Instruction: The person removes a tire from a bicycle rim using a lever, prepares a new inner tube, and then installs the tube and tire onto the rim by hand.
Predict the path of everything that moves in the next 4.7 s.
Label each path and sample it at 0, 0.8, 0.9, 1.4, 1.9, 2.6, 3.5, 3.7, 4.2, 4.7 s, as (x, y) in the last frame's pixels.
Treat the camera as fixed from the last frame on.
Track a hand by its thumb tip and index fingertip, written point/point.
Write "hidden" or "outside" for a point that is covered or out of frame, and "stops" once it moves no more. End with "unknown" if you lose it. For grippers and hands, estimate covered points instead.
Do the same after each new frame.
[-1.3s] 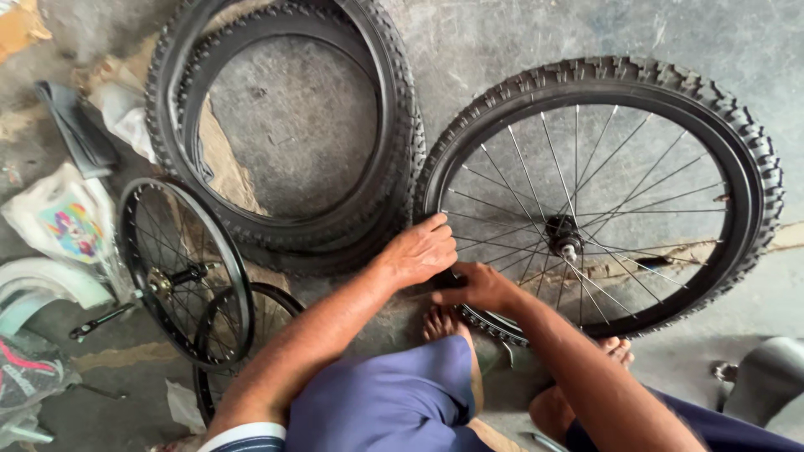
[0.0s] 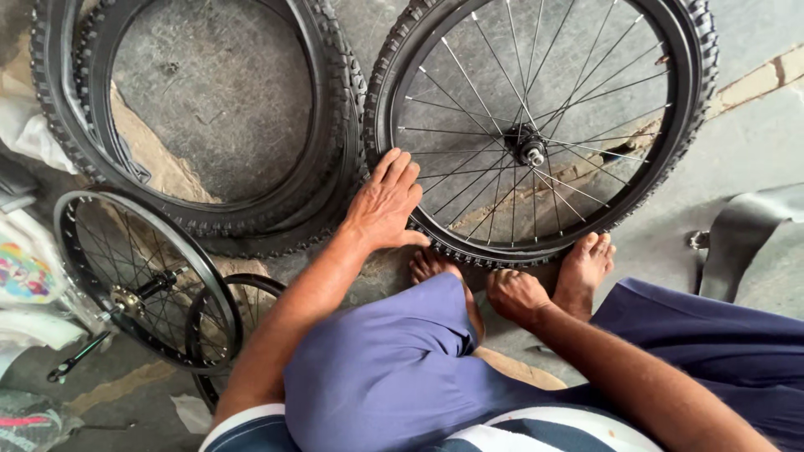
spoked bicycle wheel with knobby black tire: (533, 129) (534, 127) (530, 125) (533, 124) (536, 125) (531, 131) (537, 125) (537, 122) (549, 124) (542, 129)
thin metal tire lever: hidden (436, 200) (428, 203) (412, 195) (411, 197) (380, 216) (435, 222) (433, 236) (443, 275) (494, 245)
left hand: (422, 237)/(407, 194) (406, 185)/(393, 170) (406, 184)/(392, 166) (404, 185)/(400, 172) (406, 191)/(405, 183) (380, 140)/(390, 151) (423, 209)/(425, 207) (423, 210)/(427, 204) (424, 214)/(423, 205) (433, 227)/(435, 220)
right hand: (497, 286)/(503, 284) (450, 223)/(448, 218) (441, 214)/(435, 207) (421, 206)/(422, 222) (422, 208)/(421, 221) (366, 224)/(358, 236) (448, 237)/(461, 247) (438, 251)/(442, 265) (455, 290)/(461, 280) (507, 257)/(509, 260)

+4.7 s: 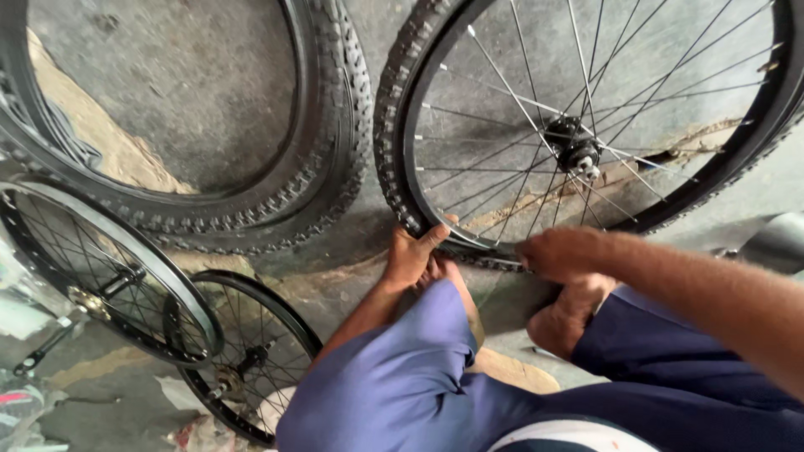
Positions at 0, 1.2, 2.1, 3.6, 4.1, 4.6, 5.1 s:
spoked bicycle wheel with knobby black tire: (583, 123) (589, 109) (588, 107) (583, 110) (589, 102) (575, 114) (634, 176)
thin metal tire lever: (515, 254) (505, 240) (486, 250) hidden (513, 267) hidden hidden
left hand: (447, 228)/(448, 220) (451, 220)/(453, 211) (451, 218)/(453, 207) (444, 217)/(446, 208) (446, 207)/(449, 204) (445, 207)/(433, 213) (462, 244)/(424, 208)
right hand: (525, 263)/(527, 264) (520, 247)/(519, 245) (491, 260)/(494, 268) (531, 246)/(543, 248) (519, 270)/(523, 274) (543, 300)/(542, 280) (585, 315)/(595, 285)

